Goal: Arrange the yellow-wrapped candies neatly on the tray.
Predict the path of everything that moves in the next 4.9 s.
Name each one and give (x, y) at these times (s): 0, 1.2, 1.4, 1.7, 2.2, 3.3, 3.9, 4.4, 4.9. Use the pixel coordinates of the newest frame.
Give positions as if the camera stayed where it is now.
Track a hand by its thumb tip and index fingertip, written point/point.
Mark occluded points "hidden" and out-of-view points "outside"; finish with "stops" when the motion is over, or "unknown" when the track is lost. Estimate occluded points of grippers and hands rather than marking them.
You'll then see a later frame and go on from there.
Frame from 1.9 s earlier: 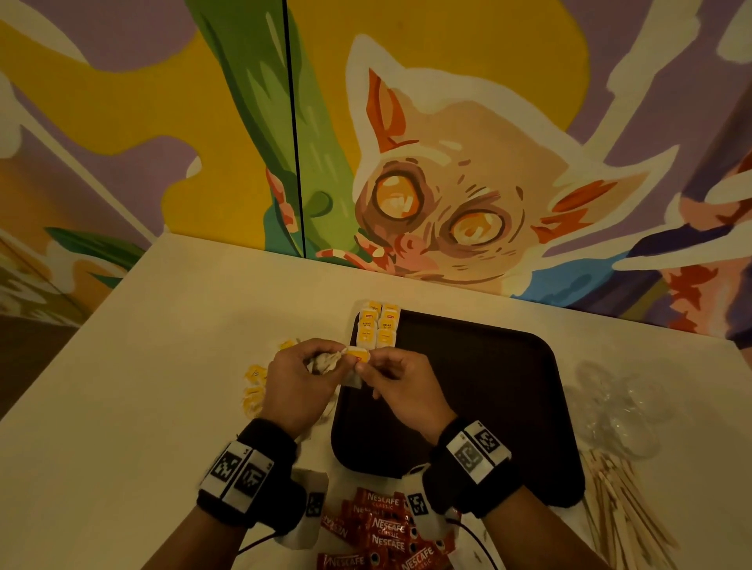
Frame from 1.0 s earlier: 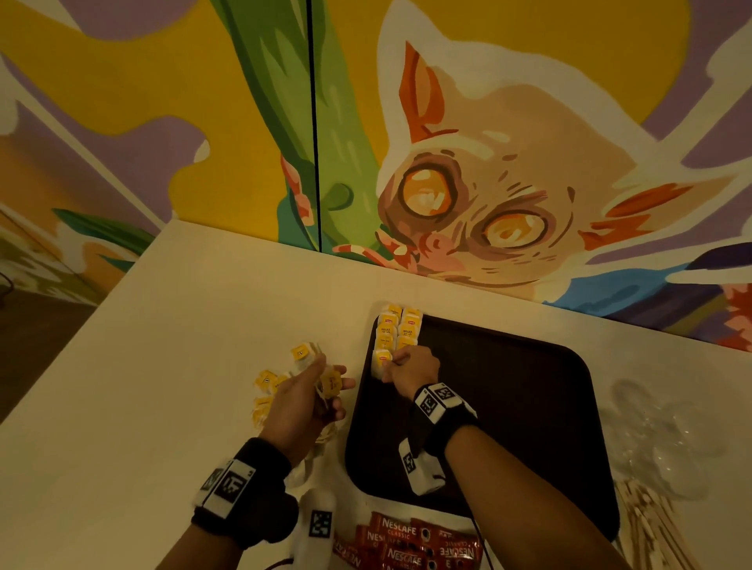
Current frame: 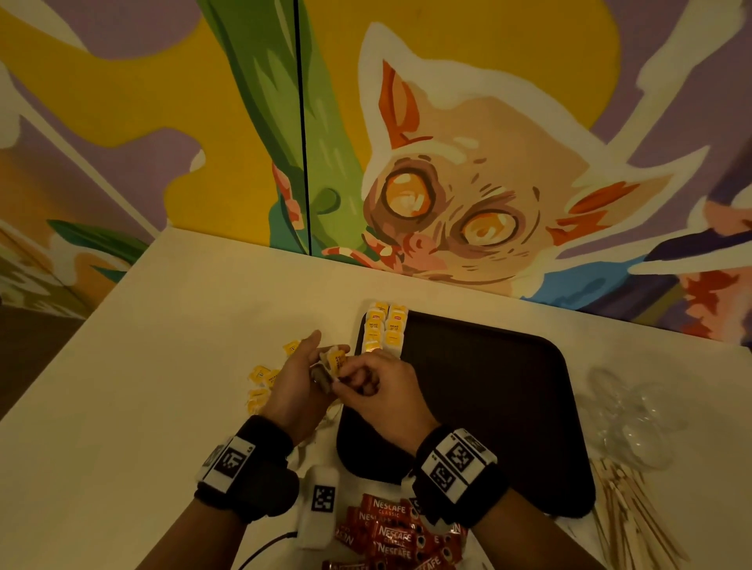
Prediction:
yellow-and-white packet: (333, 363) (361, 361) (364, 362) (369, 367) (387, 392) (389, 365) (392, 357) (393, 356) hidden
yellow-and-white packet: (320, 377) (321, 371) (323, 369) (320, 365) (343, 383) (324, 378) (319, 380) (330, 378) (347, 382)
left hand: (322, 333)/(355, 349) (356, 359)/(360, 361) (357, 359)/(363, 363) (355, 360)/(360, 359) (380, 378)/(392, 379) (350, 364)/(356, 365) (342, 369)/(349, 374) (354, 380)/(352, 364) (371, 409)/(367, 363)
right hand: (333, 384)/(338, 375) (371, 360)/(372, 344) (372, 362)/(364, 347) (378, 374)/(371, 374) (403, 355)/(397, 350) (390, 363)/(384, 362) (390, 359)/(395, 360) (390, 359)/(407, 351) (380, 357)/(378, 351)

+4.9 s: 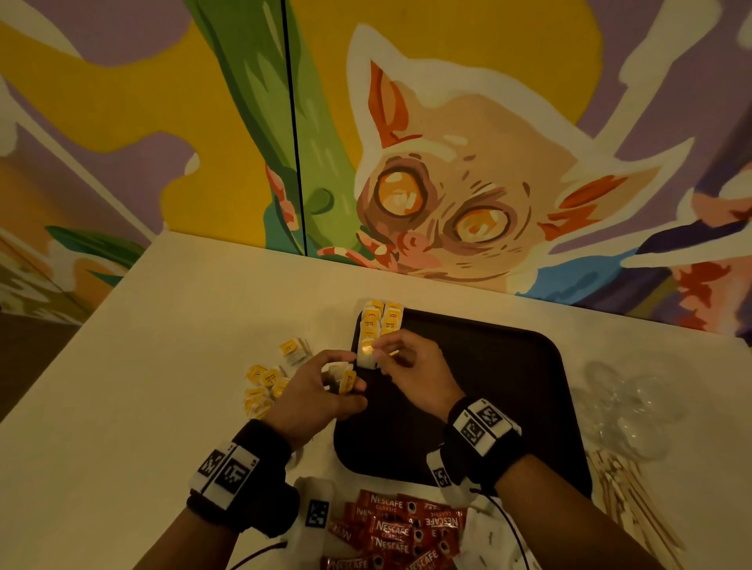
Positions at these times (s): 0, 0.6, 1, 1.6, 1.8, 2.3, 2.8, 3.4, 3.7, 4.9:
yellow-and-white packet: (341, 377) (349, 400) (369, 386) (359, 410) (351, 419) (352, 414) (375, 416) (365, 368) stops
left hand: (365, 403)/(360, 359) (370, 410)/(365, 374) (357, 381)/(361, 381) (357, 402)/(363, 399) (352, 406)/(359, 403) (351, 401)/(366, 399) (365, 397)/(373, 390) (349, 359)/(351, 349) (349, 359)/(351, 351) (288, 412)/(269, 371)
right hand: (374, 352)/(371, 347) (360, 390)/(355, 382) (374, 385)/(373, 375) (367, 413)/(357, 382) (367, 418)/(357, 400) (383, 397)/(375, 391) (385, 363)/(381, 362) (380, 358)/(364, 355) (361, 366)/(360, 368) (366, 367)/(379, 366)

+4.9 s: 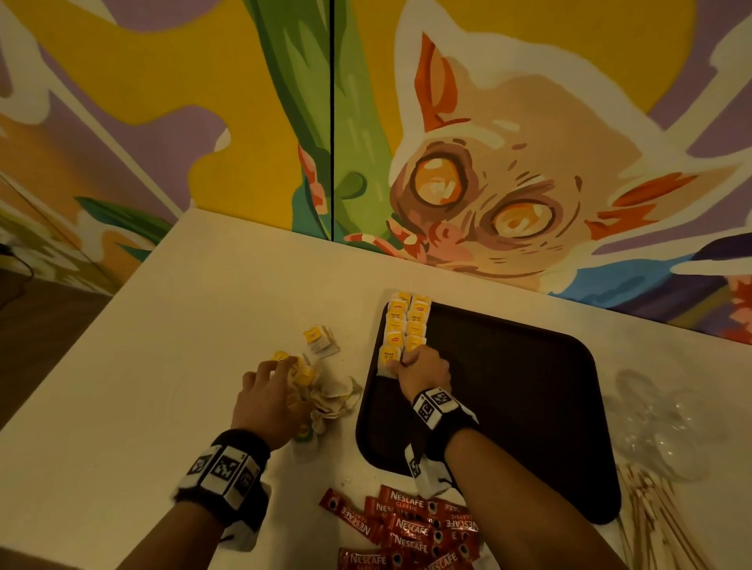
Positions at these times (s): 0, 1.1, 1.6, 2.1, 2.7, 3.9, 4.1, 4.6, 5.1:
yellow-and-white packet: hidden (318, 373) (322, 377) (342, 368) (354, 370) (389, 398) (396, 389) (381, 366) (414, 377)
yellow-and-white packet: hidden hidden (293, 371) (310, 363) (314, 365) (343, 374) (350, 376) (339, 359) (336, 394)
left hand: (311, 401)/(293, 359) (309, 356)/(308, 370) (312, 353)/(330, 354) (326, 352)/(337, 341) (301, 330)/(328, 342) (389, 389)/(392, 386) (391, 381)/(396, 376) (379, 355)/(375, 350) (346, 367)/(348, 377)
right hand: (391, 360)/(404, 360) (307, 383)/(315, 355) (323, 379)/(325, 378) (346, 367)/(353, 361) (357, 367)/(359, 362) (398, 356)/(394, 353) (394, 359)/(385, 355) (389, 370)/(381, 377) (415, 376)/(412, 376)

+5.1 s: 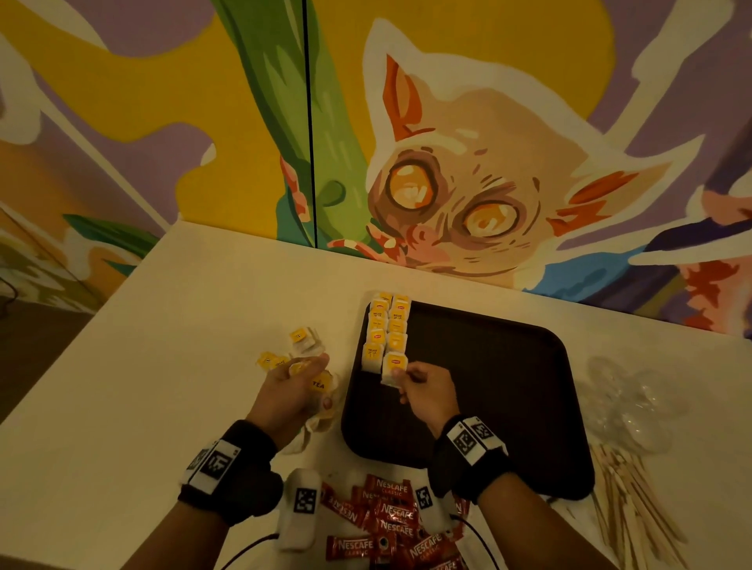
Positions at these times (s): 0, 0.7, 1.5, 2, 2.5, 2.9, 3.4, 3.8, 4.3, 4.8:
yellow-and-white packet: (320, 382) (323, 374) (330, 369) (342, 376) (356, 378) (357, 379) (360, 368) (364, 367) (372, 379) (374, 364)
yellow-and-white packet: hidden hidden hidden (301, 365) (318, 371) (325, 372) (319, 368) (325, 364) (338, 368) (330, 354)
left hand: (328, 356)/(331, 366) (326, 372)/(331, 368) (332, 362)/(335, 355) (324, 354)/(339, 359) (351, 370)/(352, 368) (360, 373)/(356, 373) (357, 370)/(348, 369) (363, 365)/(359, 361) (370, 371)/(373, 363) (366, 354)/(368, 348)
right hand: (396, 367)/(393, 368) (391, 361)/(398, 361) (376, 341)/(379, 347) (348, 363)/(345, 359) (363, 371)/(355, 364) (363, 367)/(358, 365) (373, 355)/(367, 351) (372, 351)/(377, 341) (368, 344)/(378, 326) (376, 355)/(374, 337)

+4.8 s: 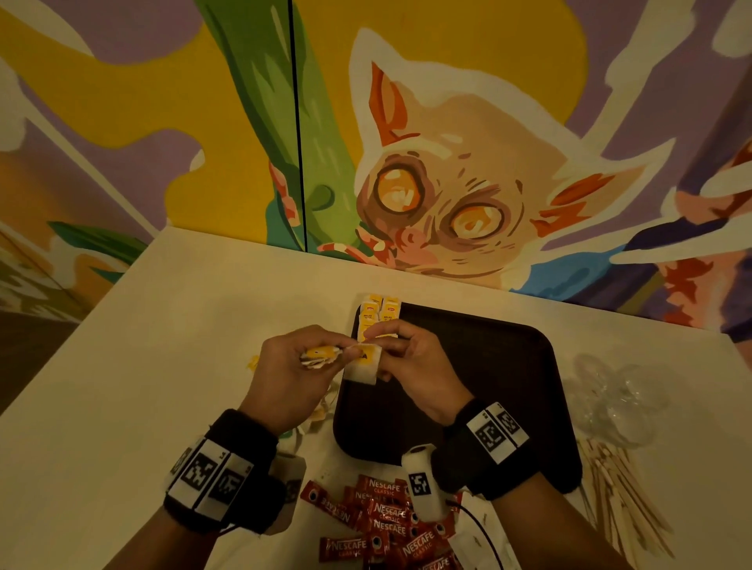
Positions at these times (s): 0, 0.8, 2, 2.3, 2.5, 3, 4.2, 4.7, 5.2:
yellow-and-white packet: (320, 354) (303, 371) (314, 383) (314, 381) (317, 383) (319, 387) (354, 379) stops
left hand: (355, 353)/(358, 347) (326, 363)/(327, 368) (313, 365)/(331, 367) (312, 351)/(346, 375) (314, 354)/(346, 377) (317, 360)/(344, 375) (347, 382)/(352, 375) (348, 383)/(354, 378) (353, 379)/(354, 376)
right hand: (366, 355)/(363, 336) (363, 372)/(359, 373) (358, 354)/(359, 356) (323, 378)/(326, 362) (323, 389)/(326, 367) (333, 383)/(337, 376) (361, 390)/(351, 368) (360, 400)/(361, 394) (371, 391)/(367, 386)

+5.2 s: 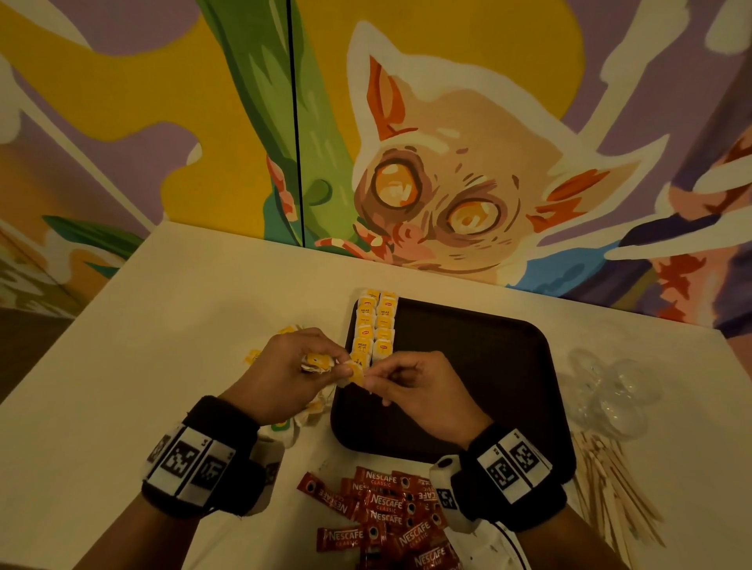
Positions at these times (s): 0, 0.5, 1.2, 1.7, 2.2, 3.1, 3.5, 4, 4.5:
yellow-and-white packet: (355, 374) (369, 379) (370, 354) (373, 360) (381, 367) (380, 365) hidden hidden hidden
yellow-and-white packet: (318, 362) (337, 369) (332, 353) (322, 362) (322, 367) (322, 377) (333, 375) (334, 389) (355, 374)
left hand: (351, 371)/(351, 368) (370, 375)/(383, 372) (366, 344)/(374, 337) (344, 351)/(350, 356) (332, 359)/(340, 368) (312, 338)/(347, 367) (324, 339)/(366, 370) (333, 361)/(355, 379) (323, 362)/(327, 353)
right hand: (368, 381)/(364, 377) (379, 356)/(375, 356) (378, 351)/(366, 338) (375, 359)/(369, 356) (382, 366)/(383, 375) (386, 358)/(395, 352) (332, 384)/(328, 356) (340, 380)/(336, 370) (361, 371)/(358, 362)

